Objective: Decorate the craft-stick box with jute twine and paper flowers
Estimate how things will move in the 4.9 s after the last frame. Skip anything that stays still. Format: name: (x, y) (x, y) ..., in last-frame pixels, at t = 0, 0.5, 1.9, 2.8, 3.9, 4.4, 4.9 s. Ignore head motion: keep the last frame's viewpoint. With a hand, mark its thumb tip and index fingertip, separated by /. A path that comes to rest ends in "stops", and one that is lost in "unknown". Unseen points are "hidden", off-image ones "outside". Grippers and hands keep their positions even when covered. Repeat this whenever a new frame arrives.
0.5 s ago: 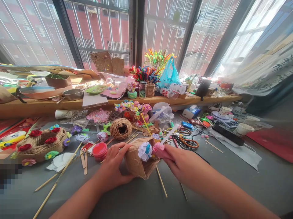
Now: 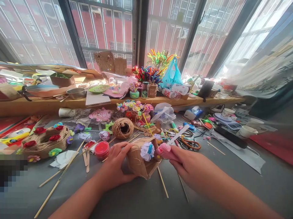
jute-covered craft-stick box with paper flower: (143, 159) (143, 159) (142, 155) (135, 160) (136, 161) stops
pink hot glue gun: (167, 151) (170, 152) (182, 146) hidden (147, 157) (150, 156) (155, 156)
left hand: (134, 171)/(133, 146) (133, 171)/(133, 146) (131, 168)/(131, 142) (123, 165)/(130, 141) (124, 166)/(131, 142) (124, 168)/(132, 144) (125, 170)/(133, 144)
right hand: (171, 158)/(171, 162) (174, 157)/(172, 160) (185, 154)/(181, 152) unknown

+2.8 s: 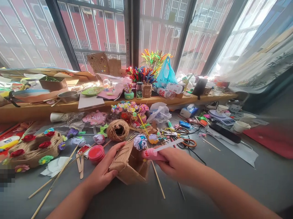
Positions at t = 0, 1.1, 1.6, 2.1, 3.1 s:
pink hot glue gun: hidden (143, 159) (145, 158) (151, 157) (162, 156)
left hand: (117, 169)/(125, 143) (118, 171)/(126, 145) (119, 173)/(127, 146) (119, 174)/(128, 147) (120, 177)/(128, 148)

